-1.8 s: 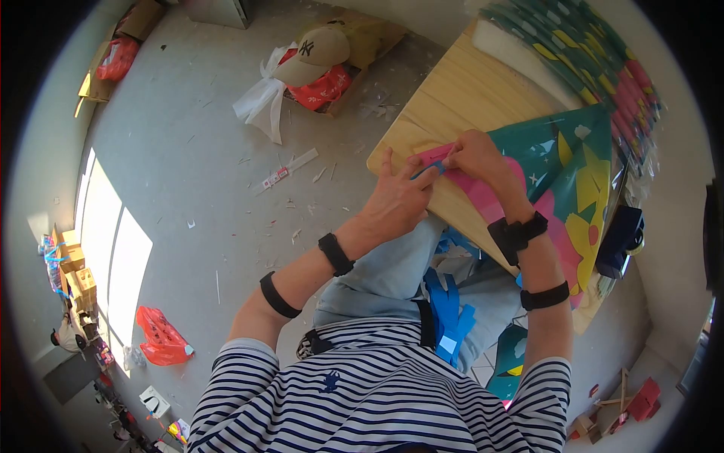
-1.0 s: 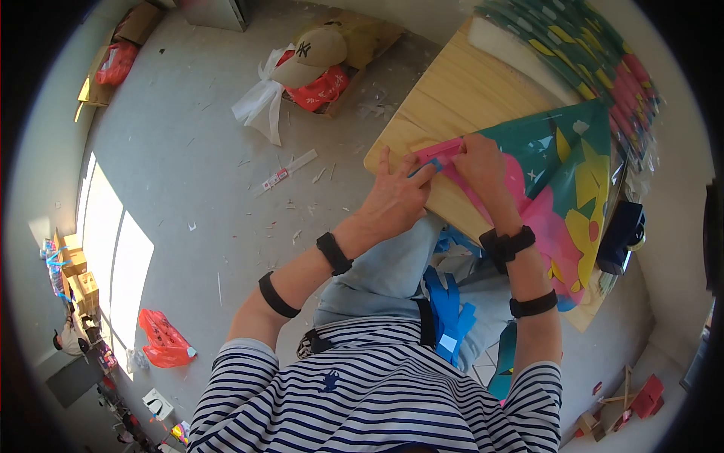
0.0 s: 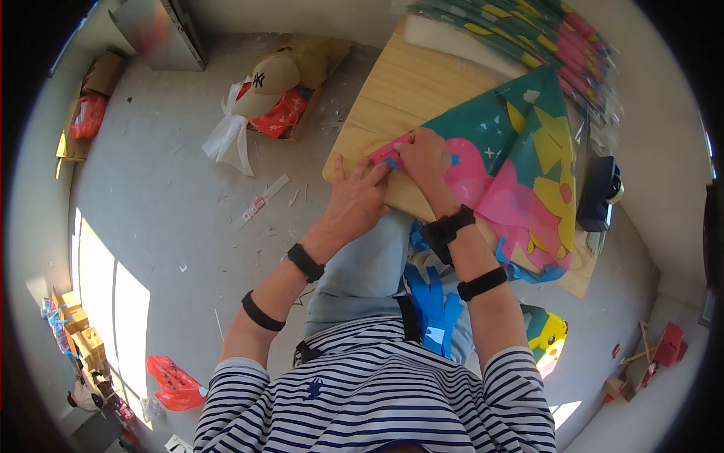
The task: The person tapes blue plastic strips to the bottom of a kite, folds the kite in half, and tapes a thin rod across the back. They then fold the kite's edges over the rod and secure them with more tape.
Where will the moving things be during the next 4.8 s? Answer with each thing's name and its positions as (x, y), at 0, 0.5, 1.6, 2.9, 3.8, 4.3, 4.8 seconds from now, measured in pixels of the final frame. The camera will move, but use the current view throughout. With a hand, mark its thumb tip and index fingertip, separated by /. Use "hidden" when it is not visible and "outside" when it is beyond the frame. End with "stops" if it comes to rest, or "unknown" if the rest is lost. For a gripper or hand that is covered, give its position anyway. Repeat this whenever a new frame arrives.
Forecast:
teal and pink Pikachu kite: (515, 170) (527, 173) (591, 298) (507, 435) (516, 403) (523, 425) (523, 336)
long blue plastic tail strip: (532, 273) (532, 273) (500, 367) hidden (471, 429) outside (514, 439)
left hand: (381, 209)/(385, 175) (385, 205)/(387, 179) outside unknown
right hand: (397, 149)/(408, 147) (519, 184)/(530, 175) (674, 357)/(681, 340) (628, 333)/(643, 343) (617, 275)/(634, 291) (625, 257)/(647, 206) (544, 270)/(558, 255)

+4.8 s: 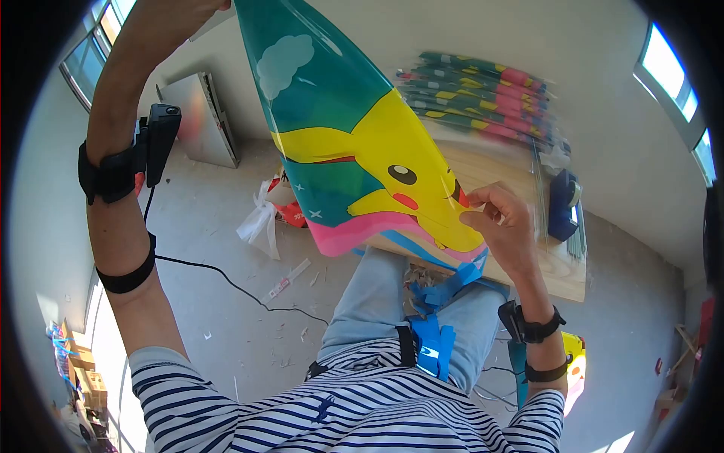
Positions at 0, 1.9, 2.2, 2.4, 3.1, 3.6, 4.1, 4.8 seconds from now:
teal and pink Pikachu kite: (368, 153) hidden (559, 22) (503, 89) (465, 184) (461, 171) (459, 178) (464, 178)
long blue plastic tail strip: (452, 281) hidden (506, 183) (479, 195) (476, 243) (481, 231) (565, 251) (633, 291)

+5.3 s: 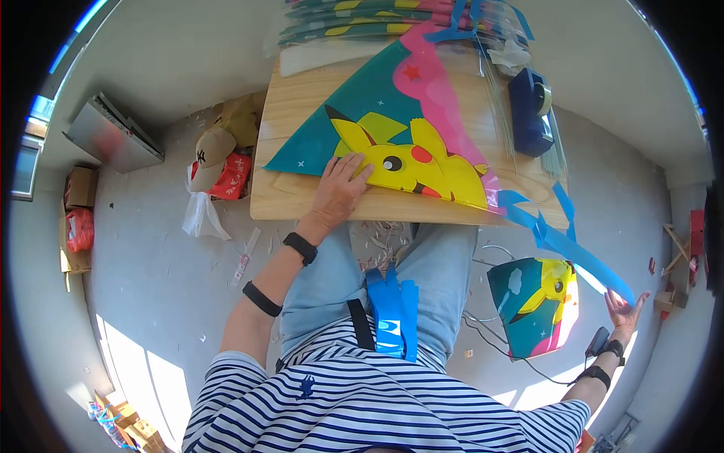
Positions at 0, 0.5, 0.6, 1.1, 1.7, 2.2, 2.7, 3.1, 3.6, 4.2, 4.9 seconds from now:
long blue plastic tail strip: (571, 249) (538, 216) (518, 215) (518, 215) (518, 215) (518, 215) (518, 215) (518, 215) (526, 212) (523, 222) (587, 241)
left hand: (364, 186)/(369, 167) (375, 186)/(376, 163) (376, 187)/(377, 164) (382, 200)/(384, 175) (393, 225)/(392, 187) (369, 230)/(368, 185) (326, 227)/(313, 178) (380, 239)/(384, 192) stops
right hand: (649, 290)/(623, 289) (540, 222)/(541, 216) (504, 204)/(503, 196) (464, 200)/(464, 201) (458, 206)/(458, 199) (382, 232)/(391, 190) (386, 233)/(395, 190) (398, 237)/(406, 193) (493, 233)/(512, 215) (535, 240)/(531, 223) (658, 242)/(654, 241)

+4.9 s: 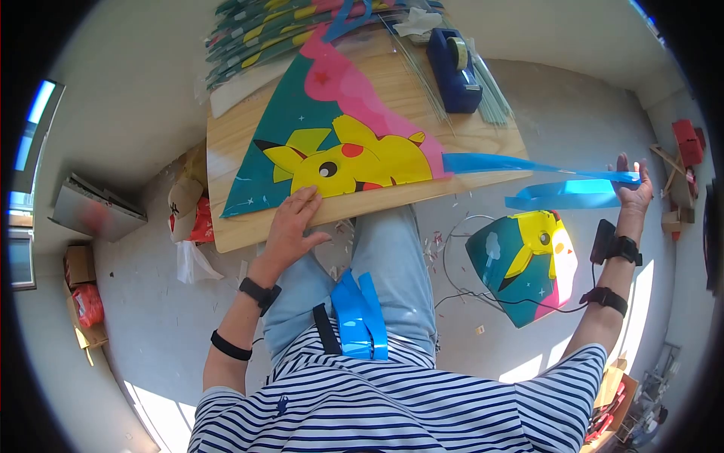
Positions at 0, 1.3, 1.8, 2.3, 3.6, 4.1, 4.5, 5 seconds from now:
long blue plastic tail strip: (560, 181) (345, 153) (324, 173) (330, 174) (305, 178) (297, 183) (261, 194) (289, 186)
left hand: (326, 239)/(320, 197) (288, 155)/(292, 148) (256, 157)/(265, 151) (240, 165)/(253, 157) (134, 259)/(135, 254) (216, 166)/(214, 156) (146, 263)/(141, 262) (223, 196)/(217, 192)
right hand: (639, 157)/(634, 158) (304, 169)/(297, 155) (409, 174)/(411, 162) (461, 166)/(463, 164) (442, 172)/(440, 168) stops

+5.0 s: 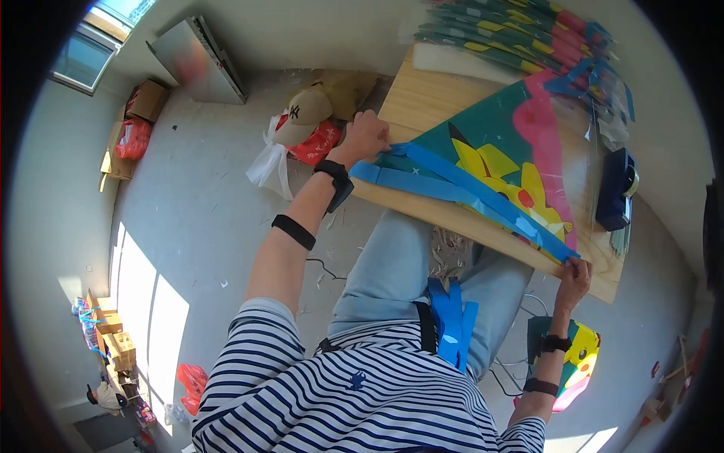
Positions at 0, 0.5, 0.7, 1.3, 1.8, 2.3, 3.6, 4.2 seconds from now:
long blue plastic tail strip: (464, 187) (452, 198) (450, 199) (454, 202) (456, 188) (462, 192) (469, 199) (480, 204)
left hand: (384, 143)/(381, 135) (360, 161)/(357, 157) (350, 166)/(343, 164) (354, 172)/(350, 169) (360, 140)/(348, 137) (364, 147)/(351, 143) (372, 145)/(376, 144) (392, 154)/(399, 154)

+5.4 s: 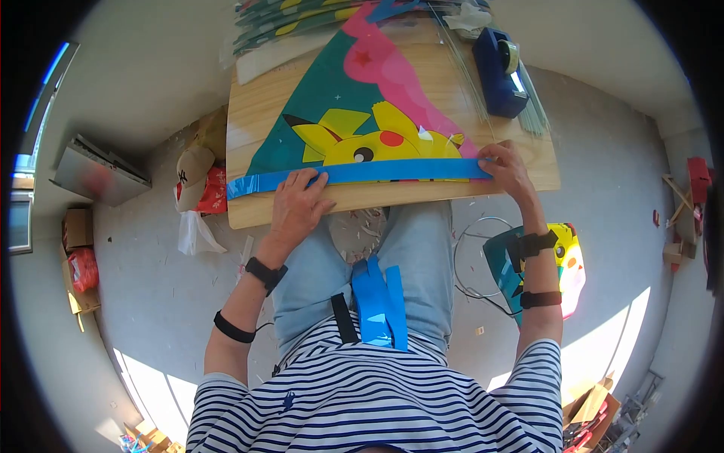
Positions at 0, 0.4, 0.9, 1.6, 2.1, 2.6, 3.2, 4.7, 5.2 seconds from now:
long blue plastic tail strip: (368, 171) (369, 172) (368, 171) (368, 172) (361, 174) (302, 181) (309, 178) (389, 159) (391, 160)
left hand: (329, 205)/(324, 177) (326, 205)/(325, 176) (323, 203)/(325, 175) (328, 203)/(323, 175) (326, 202)/(323, 175) (238, 200)/(227, 189) (206, 191)/(218, 185) (318, 180)/(320, 175) (321, 186)/(323, 177)
right hand: (481, 162)/(479, 154) (482, 164)/(482, 159) (485, 163)/(483, 157) (488, 163)/(487, 157) (352, 202)/(355, 167) (330, 213)/(327, 172) (330, 213)/(326, 171) (330, 212)/(333, 177) (331, 211)/(334, 180)

